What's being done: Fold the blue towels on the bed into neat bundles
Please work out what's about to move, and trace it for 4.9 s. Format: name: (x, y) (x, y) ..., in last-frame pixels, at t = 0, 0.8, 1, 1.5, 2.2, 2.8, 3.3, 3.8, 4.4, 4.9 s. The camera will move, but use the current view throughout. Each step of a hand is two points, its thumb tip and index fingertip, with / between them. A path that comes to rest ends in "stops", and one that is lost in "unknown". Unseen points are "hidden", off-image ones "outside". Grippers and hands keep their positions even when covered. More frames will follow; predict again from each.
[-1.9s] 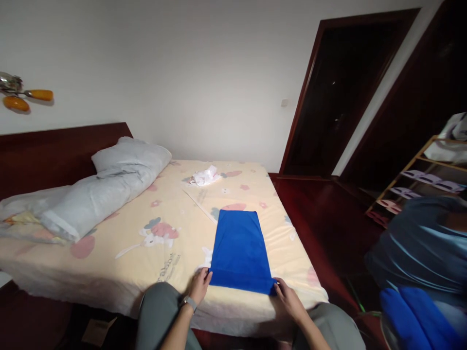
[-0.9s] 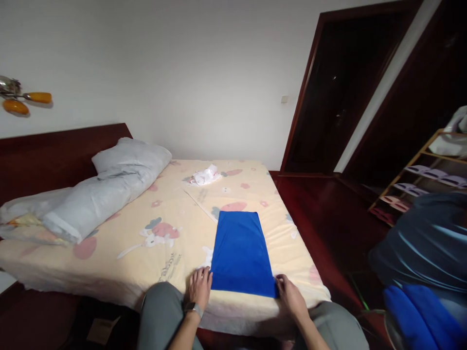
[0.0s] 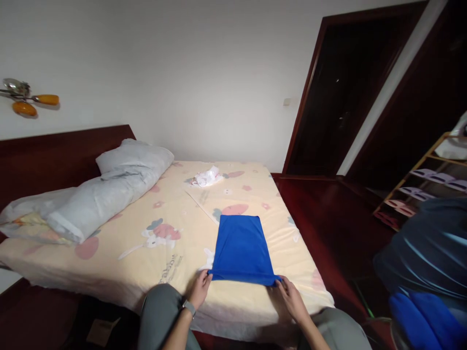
blue towel: (242, 251) (242, 260) (242, 260) (242, 257) (241, 266) (241, 272) (241, 271) (241, 265) (240, 276) (240, 275)
left hand: (210, 275)/(212, 272) (211, 280)/(213, 275) (215, 283)/(218, 278) (211, 288)/(220, 276) (210, 279)/(209, 280) (210, 286)/(207, 290) (206, 303)/(217, 282) (212, 278)/(213, 279) (209, 285)/(208, 292) (212, 277)/(208, 278)
right hand: (276, 281)/(273, 280) (277, 286)/(277, 286) (278, 285)/(277, 280) (274, 287)/(270, 276) (274, 283)/(272, 285) (277, 287)/(277, 286) (282, 309)/(270, 286) (274, 289)/(271, 285) (274, 284)/(274, 287) (272, 283)/(274, 287)

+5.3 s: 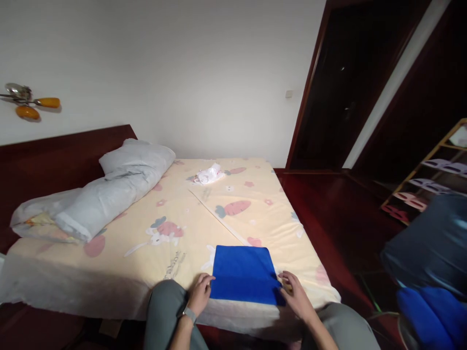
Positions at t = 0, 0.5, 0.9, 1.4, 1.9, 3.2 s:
blue towel: (245, 275) (246, 270) (245, 268) (247, 275) (247, 275) (248, 261)
left hand: (209, 286)/(217, 278) (212, 292)/(218, 274) (217, 275)/(218, 271) (215, 272)/(215, 279) (216, 273)/(214, 271) (222, 251)/(221, 255)
right hand: (281, 290)/(278, 278) (277, 287)/(274, 277) (276, 286)/(273, 274) (278, 276)/(277, 282) (277, 278)/(281, 284) (273, 264)/(274, 261)

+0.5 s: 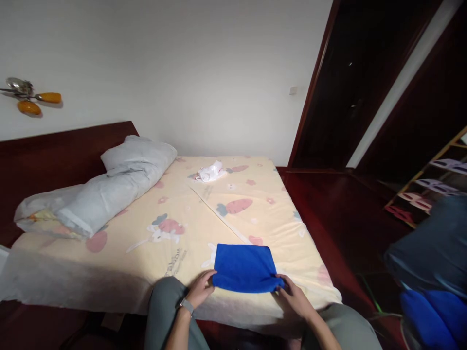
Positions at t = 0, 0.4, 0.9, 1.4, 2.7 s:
left hand: (212, 291)/(219, 273) (217, 273)/(218, 269) (215, 271)/(215, 278) (216, 271)/(214, 269) (222, 250)/(222, 253)
right hand: (278, 286)/(274, 277) (276, 285)/(273, 273) (278, 275)/(277, 281) (278, 277)/(281, 283) (273, 263)/(275, 261)

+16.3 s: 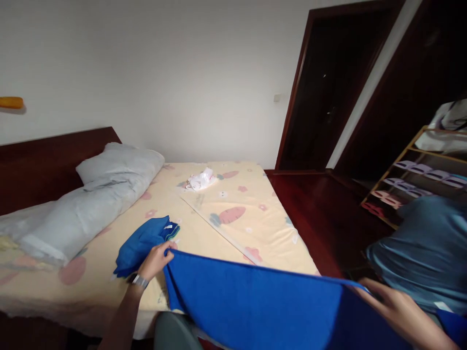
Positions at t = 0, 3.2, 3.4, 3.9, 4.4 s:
blue towel: (270, 309) (232, 268) (233, 261) stops
left hand: (170, 251)/(174, 249) (205, 324)/(206, 314) (208, 311)/(208, 306) (207, 305)/(209, 313) (207, 301)/(207, 305)

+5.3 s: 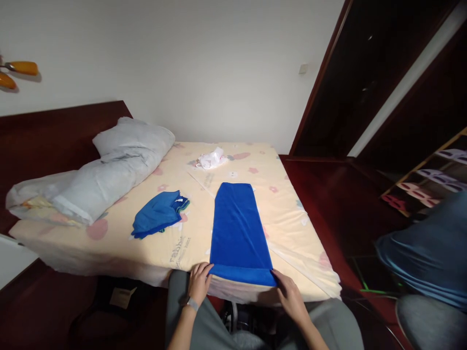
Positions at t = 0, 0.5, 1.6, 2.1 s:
right hand: (278, 286)/(271, 271) (273, 269)/(268, 265) (276, 278)/(274, 280) (274, 276)/(276, 272)

